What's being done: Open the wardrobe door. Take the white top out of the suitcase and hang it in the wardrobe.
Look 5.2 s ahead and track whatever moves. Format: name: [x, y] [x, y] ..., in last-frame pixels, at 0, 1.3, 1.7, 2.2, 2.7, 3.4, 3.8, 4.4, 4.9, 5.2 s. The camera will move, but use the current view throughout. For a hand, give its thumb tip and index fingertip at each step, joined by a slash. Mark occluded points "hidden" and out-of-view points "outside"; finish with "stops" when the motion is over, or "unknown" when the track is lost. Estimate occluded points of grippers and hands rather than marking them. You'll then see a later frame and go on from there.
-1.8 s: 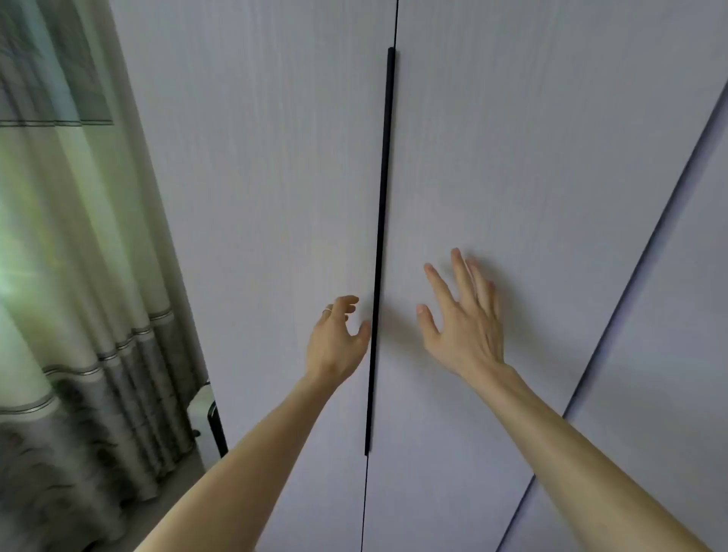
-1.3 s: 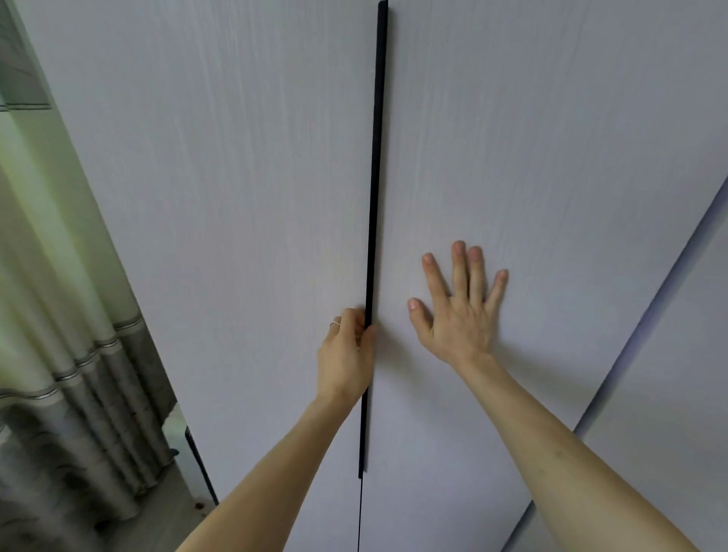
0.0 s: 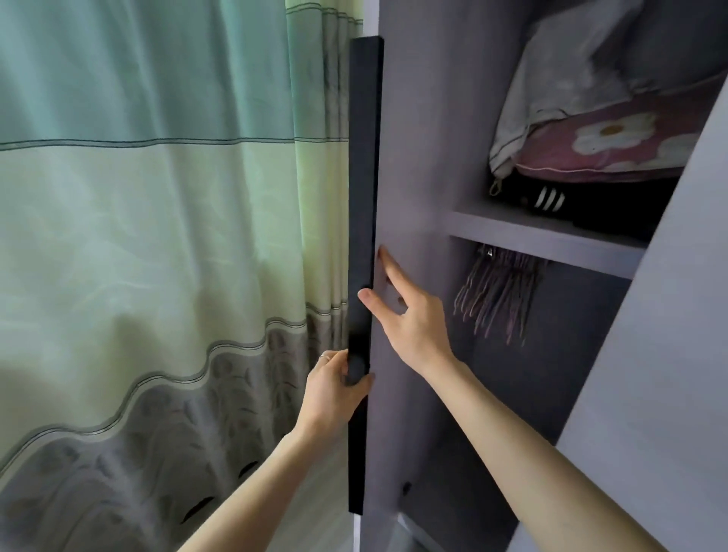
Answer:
wardrobe door with long black handle: [392, 228] [455, 227] stops
plain wardrobe door without handle: [660, 376] [660, 376] outside outside outside outside outside outside outside outside
left hand: [372, 376]/[346, 383] [527, 366]/[527, 336] [631, 342]/[619, 314] [627, 341]/[617, 344] [674, 467]/[680, 455] outside outside unknown
right hand: [365, 292]/[383, 247] [608, 355]/[622, 330] [715, 307]/outside [710, 310]/outside outside outside unknown

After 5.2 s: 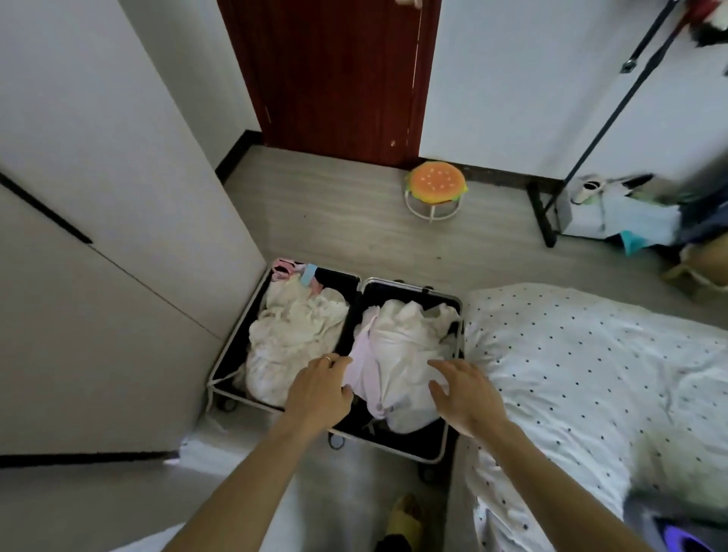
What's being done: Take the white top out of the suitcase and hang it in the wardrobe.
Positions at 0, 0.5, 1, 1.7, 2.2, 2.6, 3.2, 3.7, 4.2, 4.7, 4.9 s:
white long-sleeved top: [404, 347] [404, 347] [398, 331] [396, 305] outside outside hidden hidden hidden hidden hidden
left hand: [347, 382]/[350, 353] [371, 372]/[369, 351] [360, 374]/[360, 355] [353, 239]/[358, 232] outside unknown
right hand: [432, 377]/[430, 354] [395, 372]/[413, 356] [405, 344]/[408, 344] [403, 213]/[401, 237] [262, 525]/[282, 494] outside unknown

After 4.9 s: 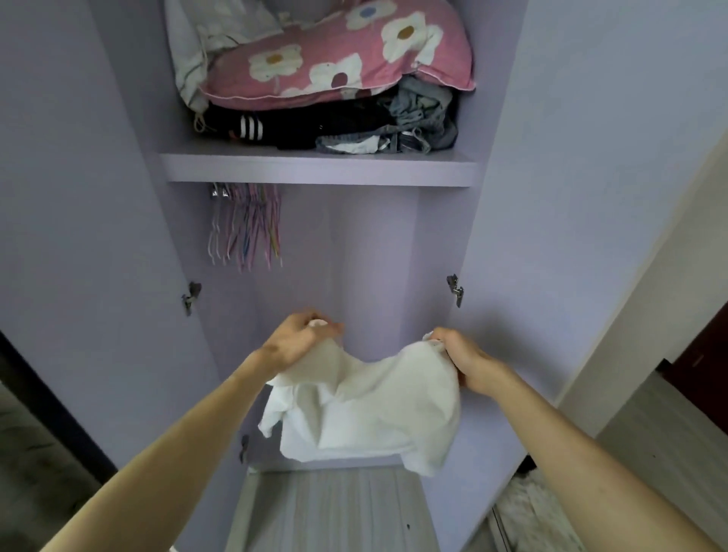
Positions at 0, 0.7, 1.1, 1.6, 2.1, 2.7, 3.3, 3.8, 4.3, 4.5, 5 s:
white long-sleeved top: [364, 404] [360, 397] [233, 340] [182, 307] [177, 313] [185, 312] [300, 398] [337, 403] [358, 391] [363, 353] [357, 368]
pink wire hanger: hidden hidden hidden hidden [265, 223] [304, 225] [334, 290] [403, 321] [399, 355] [409, 338] [441, 305]
left hand: [344, 326]/[338, 332] [358, 327]/[350, 340] [235, 297]/[227, 287] [155, 250]/[154, 226] [160, 253]/[161, 228] [170, 243]/[168, 257] [311, 307]/[316, 324] [376, 344]/[359, 355] [328, 298]/[336, 307] [347, 293]/[352, 292] [345, 283]/[320, 285]
right hand: [429, 343]/[427, 353] [376, 305]/[389, 322] [299, 257]/[305, 266] [283, 237]/[289, 243] [274, 234]/[280, 243] [323, 243]/[320, 265] [361, 350]/[374, 374] [424, 298]/[411, 313] [361, 340]/[373, 346] [383, 330]/[399, 332] [405, 285]/[417, 282]

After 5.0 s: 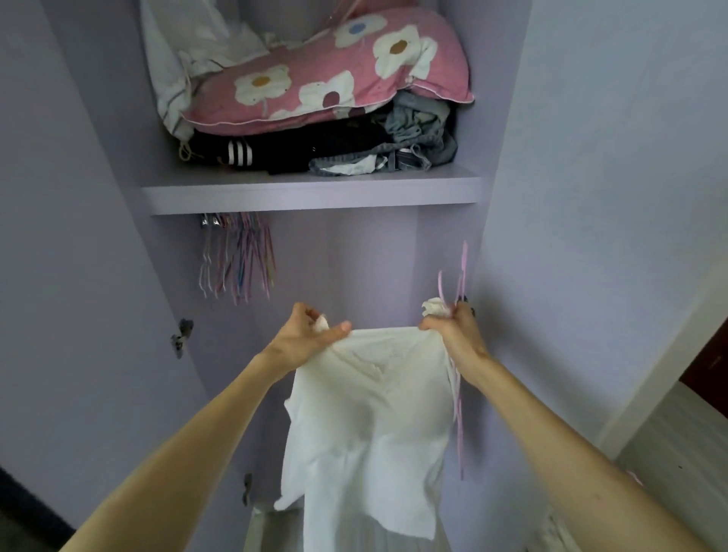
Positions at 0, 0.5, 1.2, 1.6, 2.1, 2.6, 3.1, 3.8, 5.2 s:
white long-sleeved top: [370, 421] [368, 414] [362, 414] [323, 412] [329, 386] [331, 381] [362, 363] [352, 402] [391, 441]
pink wire hanger: [460, 341] [470, 344] [473, 350] [445, 311] [432, 201] [389, 294] [373, 282] [373, 289] [375, 322]
left hand: [351, 323]/[323, 325] [306, 326]/[296, 325] [315, 323]/[330, 326] [361, 292]/[371, 297] [349, 278]/[363, 280] [271, 230]/[275, 235] [297, 250]/[282, 262] [314, 267]/[304, 282] [346, 290]/[347, 310]
right hand: [418, 323]/[429, 315] [450, 334]/[450, 328] [459, 340]/[460, 335] [480, 279]/[449, 297] [441, 202]/[459, 213] [408, 289]/[415, 305] [377, 275]/[394, 285] [364, 232]/[383, 285] [452, 323]/[468, 352]

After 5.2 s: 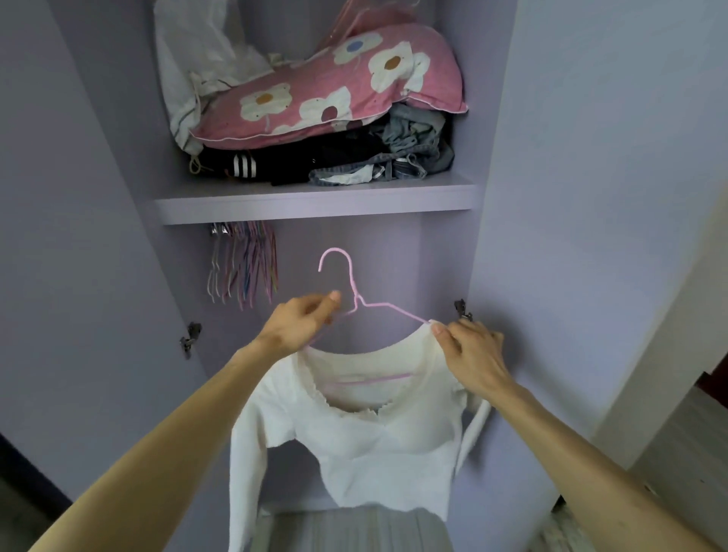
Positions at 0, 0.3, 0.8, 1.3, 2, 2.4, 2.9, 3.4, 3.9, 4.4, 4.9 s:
white long-sleeved top: [375, 438] [393, 434] [378, 417] [374, 411] [376, 423] [412, 389] [416, 328] [424, 295] [437, 301] [427, 307] [420, 297]
pink wire hanger: [364, 324] [383, 308] [370, 309] [380, 303] [375, 311] [397, 291] [410, 251] [423, 228] [433, 230] [425, 233] [424, 230]
left hand: [335, 294]/[338, 313] [288, 326]/[280, 360] [309, 327]/[308, 336] [372, 291]/[365, 285] [398, 291]/[377, 292] [361, 248]/[364, 210] [358, 219]/[359, 195] [363, 223]/[359, 196] [363, 224]/[359, 196] [356, 236]/[358, 192] [389, 318]/[401, 291]
right hand: [437, 326]/[453, 353] [462, 310]/[475, 336] [446, 309]/[456, 334] [453, 314]/[456, 339] [446, 332]/[449, 343] [437, 306]/[440, 313] [423, 281]/[421, 283] [430, 265]/[434, 261] [440, 261]/[447, 249] [428, 272]/[437, 259] [439, 327]/[441, 313]

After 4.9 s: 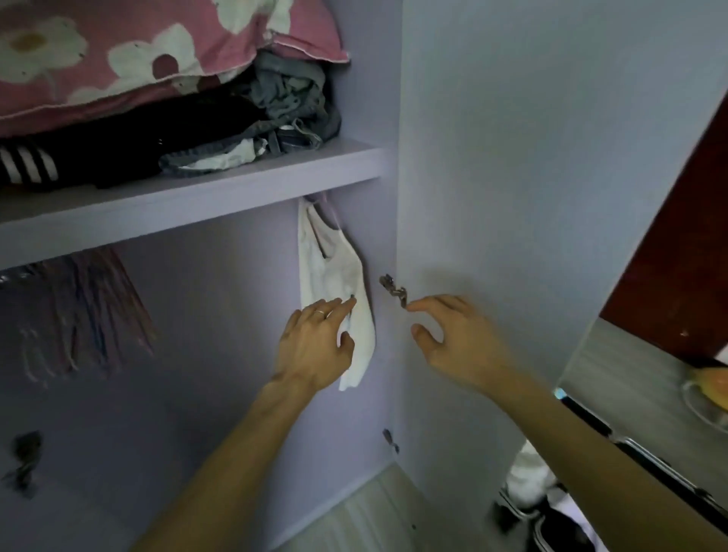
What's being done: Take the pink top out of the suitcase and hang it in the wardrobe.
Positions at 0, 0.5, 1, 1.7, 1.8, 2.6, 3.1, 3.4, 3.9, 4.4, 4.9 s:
pale pink top: [574, 518] [574, 518] [574, 518] [574, 518] [574, 518] [665, 451] outside outside outside outside outside
left hand: [347, 330]/[350, 293] [573, 479]/[588, 455] [670, 489]/[670, 474] [567, 529]/[555, 502] [560, 533]/[550, 507] [609, 471]/[593, 446] [722, 411]/[691, 375] outside outside outside outside
right hand: [417, 325]/[410, 307] outside/[645, 529] outside [613, 544]/[627, 515] outside/[612, 514] [700, 442]/[694, 449] outside outside unknown

